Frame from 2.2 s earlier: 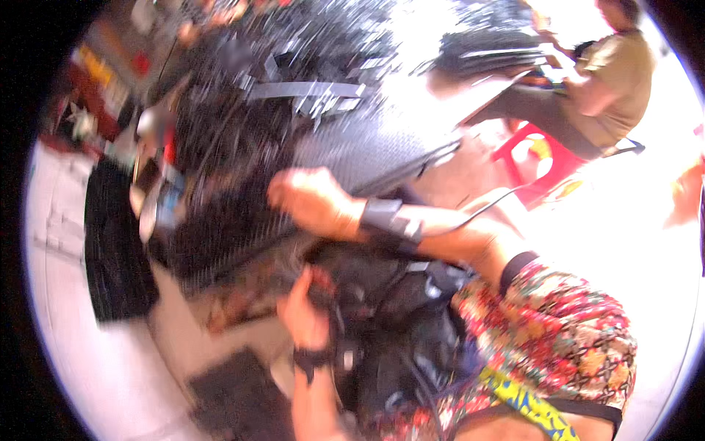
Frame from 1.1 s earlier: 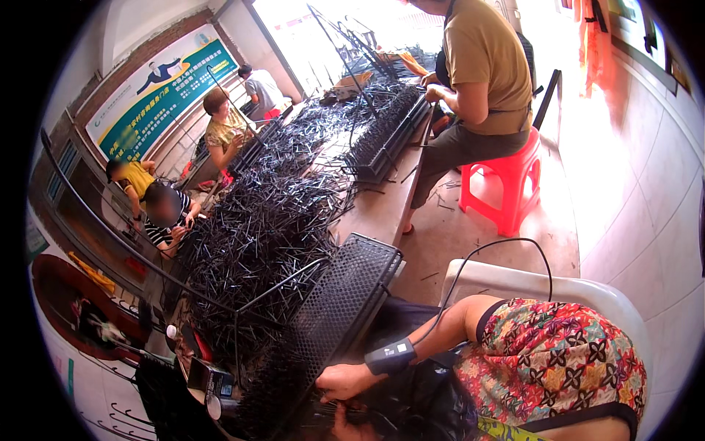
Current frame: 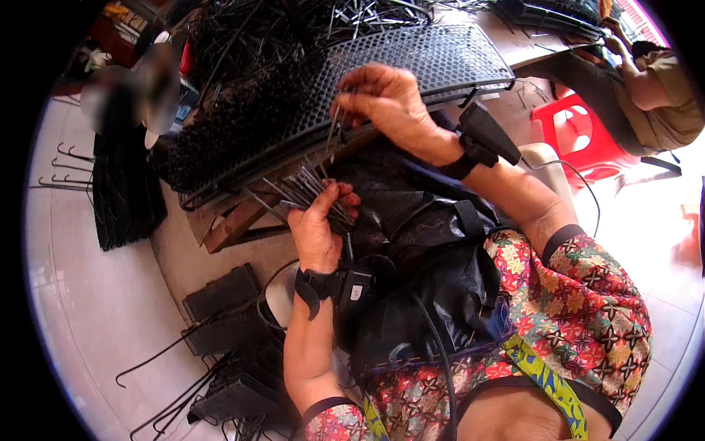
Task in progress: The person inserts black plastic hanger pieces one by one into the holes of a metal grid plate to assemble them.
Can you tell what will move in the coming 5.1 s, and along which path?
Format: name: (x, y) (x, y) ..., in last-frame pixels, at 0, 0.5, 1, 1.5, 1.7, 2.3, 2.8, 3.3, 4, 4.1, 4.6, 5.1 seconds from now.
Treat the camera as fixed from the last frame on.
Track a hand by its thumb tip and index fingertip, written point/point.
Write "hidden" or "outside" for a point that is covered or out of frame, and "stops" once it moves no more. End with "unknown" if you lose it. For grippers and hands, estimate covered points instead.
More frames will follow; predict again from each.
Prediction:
bundle of black plastic sticks: (314, 196) (316, 195) (311, 191) (309, 190) (307, 190) (313, 196) (312, 195) (316, 195) (310, 199) (319, 189) (324, 186) (315, 187)
few black plastic sticks: (335, 123) (289, 92) hidden hidden hidden hidden hidden hidden hidden hidden hidden hidden
few black plastic sticks: hidden hidden hidden hidden hidden (320, 78) (306, 82) hidden hidden hidden hidden hidden
few black plastic sticks: hidden hidden hidden hidden hidden hidden hidden hidden hidden hidden (339, 163) (331, 147)
left hand: (333, 185)/(333, 183) (331, 178)/(333, 176) (324, 175)/(325, 172) (321, 174)/(322, 169) (323, 176)/(325, 171) (328, 179)/(332, 174) (329, 179)/(331, 175) (330, 182)/(331, 173) (334, 190)/(339, 187) (349, 190)/(352, 189) (349, 184)/(350, 180) (350, 183)/(343, 179)
right hand: (338, 100)/(338, 90) (285, 86)/(289, 69) (257, 107)/(269, 99) (280, 115)/(280, 106) (301, 138)/(306, 116) (322, 63)/(320, 50) (307, 70)/(303, 61) (288, 89)/(290, 84) (318, 178)/(325, 156) (331, 185)/(336, 183) (340, 152)/(337, 143) (339, 157)/(339, 149)

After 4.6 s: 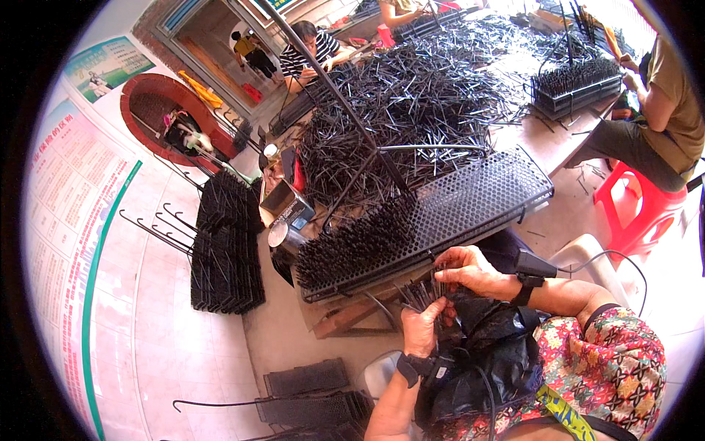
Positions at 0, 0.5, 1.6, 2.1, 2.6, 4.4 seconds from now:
few black plastic sticks: (436, 282) (430, 271) (412, 222) (408, 232) (394, 234) hidden
left hand: (444, 298)/(445, 294) (444, 297)/(440, 294) (424, 292)/(433, 293) stops
right hand: (437, 274)/(435, 267) (436, 278)/(436, 272) (411, 218)/(407, 211) (411, 231)/(404, 225) (390, 233)/(390, 226) (399, 240)/(393, 233)

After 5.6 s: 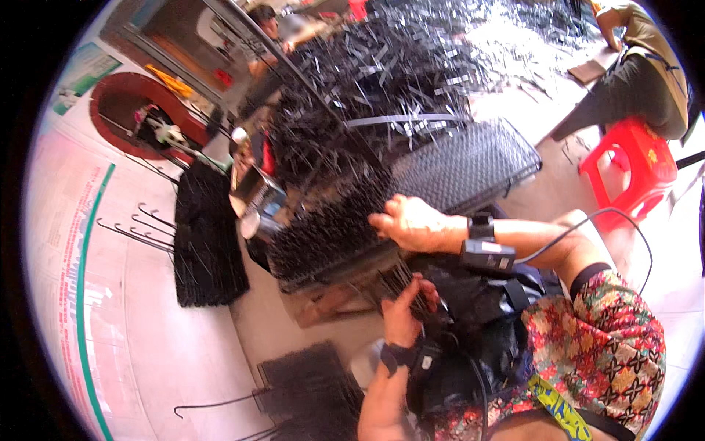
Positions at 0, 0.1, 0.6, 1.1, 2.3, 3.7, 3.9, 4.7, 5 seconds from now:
bundle of black plastic sticks: (404, 290) (406, 286) (426, 266) (421, 261) (416, 288) (417, 280) (415, 276) (416, 273) (411, 285)
few black plastic sticks: hidden hidden hidden hidden hidden hidden hidden (432, 251) (419, 189)
left hand: (413, 282)/(418, 278) (417, 278)/(421, 275) (445, 258)/(450, 255) (434, 252)/(441, 251) (434, 283)/(437, 276) (435, 274)/(437, 266) (431, 265)/(434, 258) (432, 257)/(444, 248) (428, 271)/(435, 264)
right hand: (388, 236)/(388, 227) (396, 242)/(391, 223) (432, 242)/(434, 242) (433, 222)/(430, 219) (407, 152)/(401, 144) (381, 161)/(377, 155) (385, 175)/(387, 165) (418, 233)/(428, 241) (417, 163)/(417, 166)

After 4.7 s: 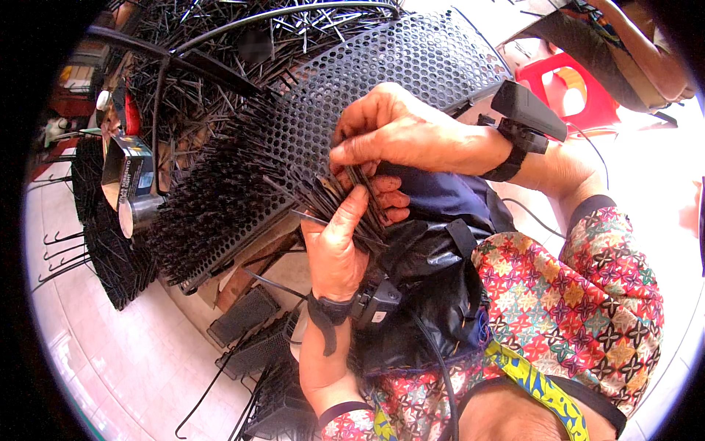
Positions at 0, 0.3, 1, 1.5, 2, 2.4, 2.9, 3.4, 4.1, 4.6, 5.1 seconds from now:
few black plastic sticks: (357, 176) (330, 92) (295, 63) (294, 69) (285, 83) (271, 88) (266, 92) (270, 92) hidden hidden hidden
left hand: (359, 183)/(372, 167) (354, 197)/(361, 185) (365, 199)/(372, 187) (368, 199)/(376, 187) (367, 201)/(374, 189) (367, 201)/(375, 189) (365, 200)/(375, 190) (363, 200)/(372, 187) (357, 186)/(373, 177) (359, 198)/(376, 188) (354, 191)/(372, 183)
right hand: (335, 155)/(350, 162) (325, 56)/(325, 61) (292, 50)/(289, 38) (290, 51)/(286, 42) (283, 75)/(279, 63) (265, 81)/(272, 70) (268, 78)/(268, 67) (275, 79)/(274, 68) (274, 80)/(261, 79) (277, 82)/(271, 75) (298, 123)/(320, 105)

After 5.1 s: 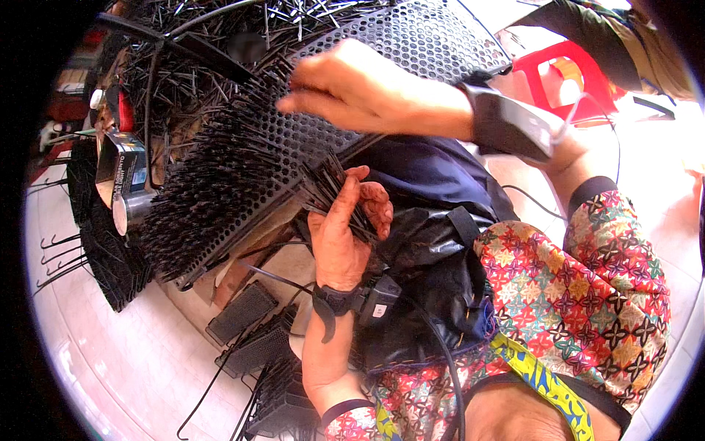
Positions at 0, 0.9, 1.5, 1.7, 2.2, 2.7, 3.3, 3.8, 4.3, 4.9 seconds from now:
bundle of black plastic sticks: (339, 198) (332, 206) (336, 211) (338, 207) (336, 209) (321, 218) (330, 225) stops
few black plastic sticks: hidden (356, 167) (354, 172) (363, 166) (364, 175) (359, 148) (317, 53) (291, 65) (281, 84) (256, 85)
left hand: (347, 180)/(366, 172) (356, 196)/(364, 186) (358, 203)/(366, 194) (364, 199)/(376, 192) (359, 197)/(370, 192) (333, 199)/(341, 196) (350, 210)/(351, 203) stops
right hand: (287, 111)/(310, 92) (345, 154)/(341, 152) (345, 170)/(337, 159) (356, 159)/(348, 150) (356, 162)/(351, 161) (354, 140)/(349, 132) (316, 37)/(307, 30) (298, 54)/(283, 47) (284, 77)/(271, 73) (261, 79)/(262, 66)

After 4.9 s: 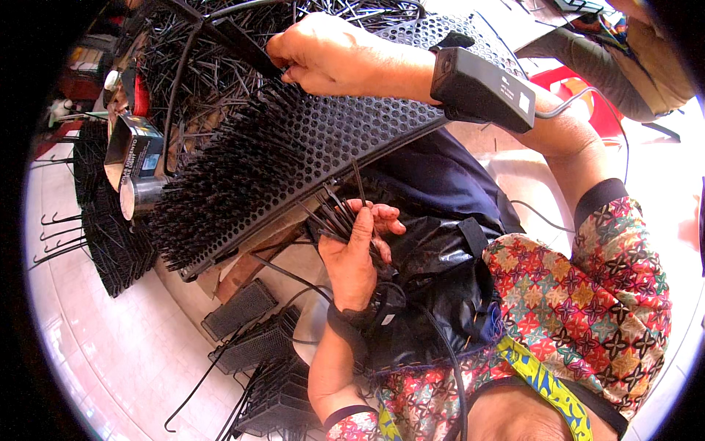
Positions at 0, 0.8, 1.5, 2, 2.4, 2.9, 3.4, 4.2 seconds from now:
few black plastic sticks: hidden hidden hidden (351, 173) (372, 109) (327, 54) (316, 65) (287, 85)
right hand: (292, 74)/(294, 62) (299, 74)/(289, 70) (300, 91)/(309, 68) (353, 188)/(371, 196) (361, 92)/(362, 101) (319, 52)/(319, 50) (312, 62)/(307, 57) (285, 83)/(283, 65)

